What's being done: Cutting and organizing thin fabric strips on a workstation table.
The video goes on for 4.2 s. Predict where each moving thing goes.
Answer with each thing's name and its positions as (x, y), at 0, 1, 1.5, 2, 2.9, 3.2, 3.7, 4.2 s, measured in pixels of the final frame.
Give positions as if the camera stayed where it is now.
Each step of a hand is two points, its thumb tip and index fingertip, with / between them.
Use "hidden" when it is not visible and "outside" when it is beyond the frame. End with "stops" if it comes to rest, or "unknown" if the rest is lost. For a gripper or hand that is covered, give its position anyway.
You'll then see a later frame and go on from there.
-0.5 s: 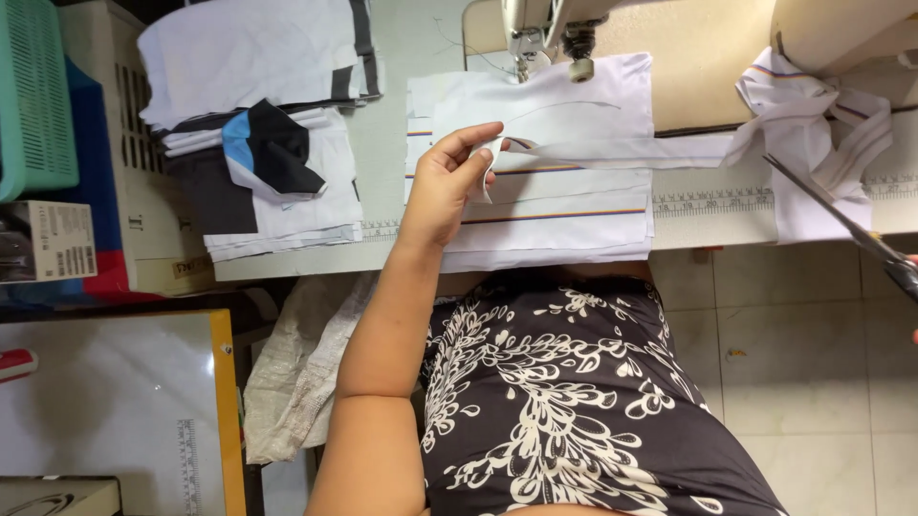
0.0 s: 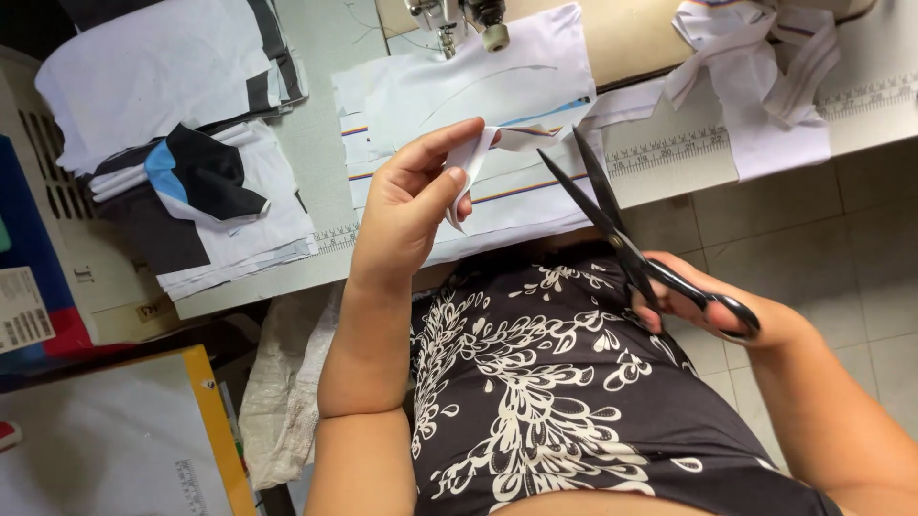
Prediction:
black scissors: (630, 252) (687, 152) (729, 69) (708, 114) stops
white fabric strip with multicolored stripe: (542, 132) (558, 91) (521, 125) (503, 127) (477, 211) (481, 224) stops
left hand: (462, 172)/(475, 124) (461, 178)/(474, 135) (441, 156)/(454, 113) (412, 167)/(424, 129) (369, 240)/(374, 232) (368, 250)/(376, 246) (381, 258)/(372, 262) (381, 259)/(372, 262)
right hand: (720, 313)/(622, 270) (738, 231)/(674, 174) (714, 129)/(751, 67) (571, 85)/(564, 73) (601, 179)/(600, 175) (601, 191)/(597, 188) (596, 201)/(594, 196) (596, 202)/(594, 188)

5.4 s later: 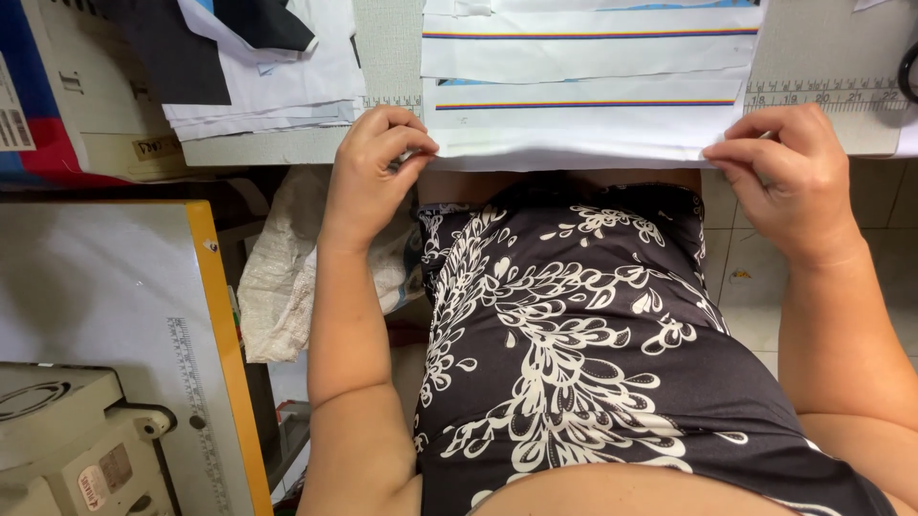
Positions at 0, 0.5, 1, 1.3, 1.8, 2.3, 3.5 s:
white fabric strip with multicolored stripe: (571, 152) (571, 154) (574, 147) (574, 146) (571, 145) (566, 144) (595, 128)
left hand: (428, 150)/(434, 151) (429, 157)/(431, 156) (427, 149)/(431, 149) (430, 146)/(430, 148) (422, 147)/(423, 152) (413, 146)/(418, 150) outside
right hand: (718, 144)/(713, 153) (718, 149)/(718, 156) (724, 138)/(720, 138) (714, 137)/(717, 133) (715, 138)/(715, 129) (712, 138)/(711, 127) outside

